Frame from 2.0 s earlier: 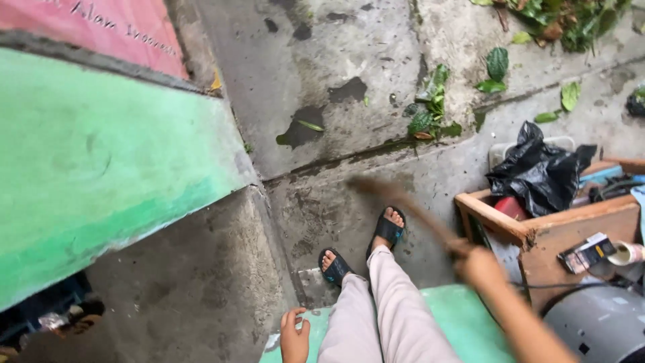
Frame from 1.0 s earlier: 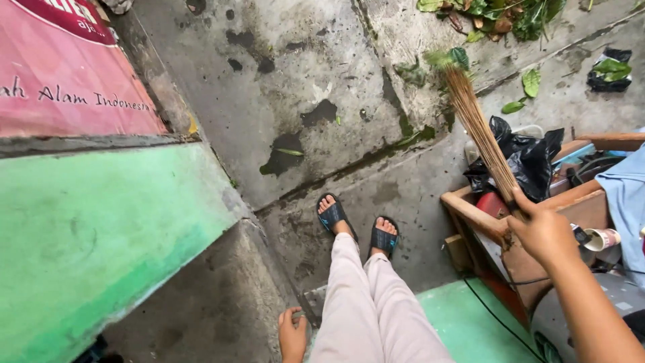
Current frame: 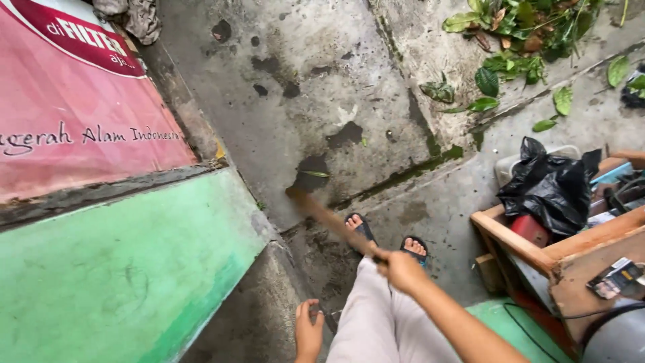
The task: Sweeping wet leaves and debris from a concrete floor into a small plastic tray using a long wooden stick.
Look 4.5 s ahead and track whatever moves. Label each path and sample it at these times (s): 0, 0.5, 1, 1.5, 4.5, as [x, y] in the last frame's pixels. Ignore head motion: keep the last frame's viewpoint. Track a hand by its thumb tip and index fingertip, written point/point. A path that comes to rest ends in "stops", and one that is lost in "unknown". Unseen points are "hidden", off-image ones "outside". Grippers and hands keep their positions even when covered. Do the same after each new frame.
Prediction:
brown stick broom: [341, 226] [497, 119] [384, 100] [569, 124] outside
pile of wet leaves: [529, 30] [540, 9] outside outside outside
left hand: [317, 312]/[318, 303] [300, 313]/[298, 308] unknown
right hand: [385, 269]/[374, 244] [506, 199]/[510, 175] [418, 146]/[413, 129] [570, 224]/[593, 201] outside

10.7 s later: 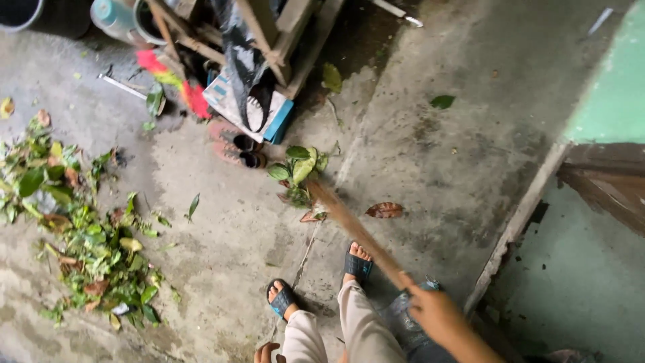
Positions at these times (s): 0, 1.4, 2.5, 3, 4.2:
brown stick broom: [361, 237] [333, 171] [368, 202] [465, 213] [328, 271]
left hand: [280, 356]/[279, 346] outside outside outside/[272, 362] outside
right hand: [414, 310]/[401, 274] [368, 222]/[371, 228] [395, 269]/[394, 274] [461, 279]/[480, 256] [329, 332]/[332, 320]

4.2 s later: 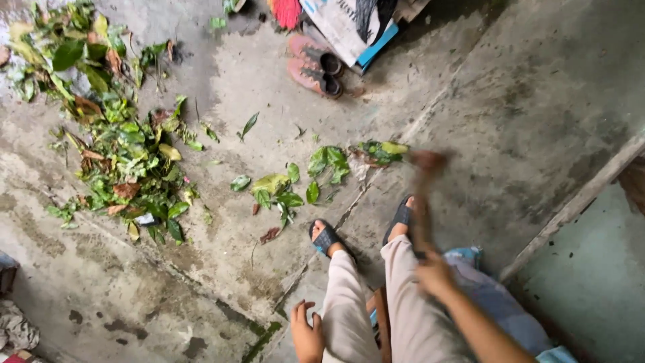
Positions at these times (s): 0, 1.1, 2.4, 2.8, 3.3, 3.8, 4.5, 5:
brown stick broom: [423, 212] [281, 193] [369, 211] [226, 275] [304, 248] [161, 269] [215, 207] [112, 240]
pile of wet leaves: [111, 136] [111, 136] [111, 136] [111, 136] [111, 136] [111, 224] [67, 210] [14, 226]
left hand: [313, 315]/[314, 304] [289, 343]/[290, 336] [336, 355]/[335, 347] outside/[324, 356] outside outside [303, 360]/[296, 357] [313, 331]/[311, 327]
right hand: [418, 269]/[418, 259] [313, 249]/[309, 223] [382, 258]/[386, 248] [250, 294]/[248, 286] [321, 280]/[323, 268] [181, 295]/[184, 275] [229, 219]/[235, 226] [159, 247]/[160, 234]

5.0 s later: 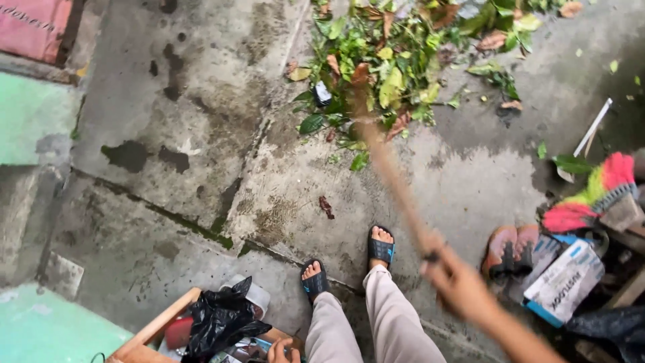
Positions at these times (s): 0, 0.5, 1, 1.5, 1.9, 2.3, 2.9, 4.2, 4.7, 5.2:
brown stick broom: [393, 182] [382, 173] [515, 54] [370, 210] [514, 107] [485, 268] [391, 100] hidden [325, 145] [386, 45]
pile of wet leaves: [388, 61] [372, 74] [412, 43] [425, 39] [416, 38] [417, 29] [421, 1] hidden outside outside
left hand: [292, 347]/[293, 341] outside/[298, 356] [300, 359]/[300, 355] [302, 346]/[303, 337] [298, 335]/[297, 326] [287, 302]/[287, 290] [262, 281]/[264, 274] [283, 272]/[284, 267] [298, 266]/[298, 259] [304, 278]/[305, 274]
right hand: [424, 269]/[425, 251] [424, 198]/[429, 218] [524, 109]/[539, 106] [422, 256]/[412, 234] [530, 171]/[537, 166] [466, 300]/[474, 298] [392, 183]/[410, 156] unknown

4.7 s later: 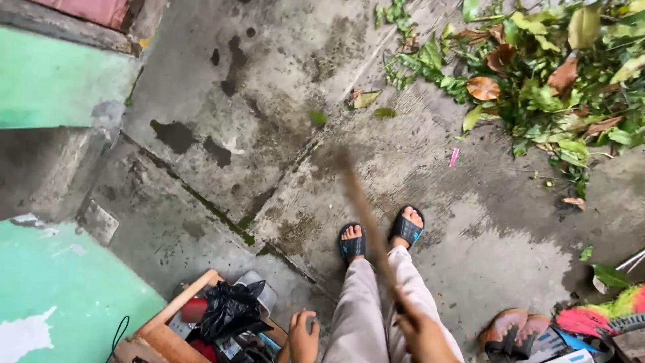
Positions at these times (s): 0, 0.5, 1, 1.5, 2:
brown stick broom: [373, 237] [467, 148] [323, 208] [525, 82] [387, 215]
pile of wet leaves: [549, 76] [549, 76] [549, 76] [555, 67] [568, 69]
left hand: [314, 325]/[316, 316] [317, 335]/[319, 330] [329, 328]/[331, 323] [328, 333]/[329, 328] [326, 320]/[329, 316]
right hand: [399, 319]/[399, 291] [491, 209]/[502, 216] [372, 239]/[373, 236] [518, 164]/[530, 149] [445, 260]/[451, 265]

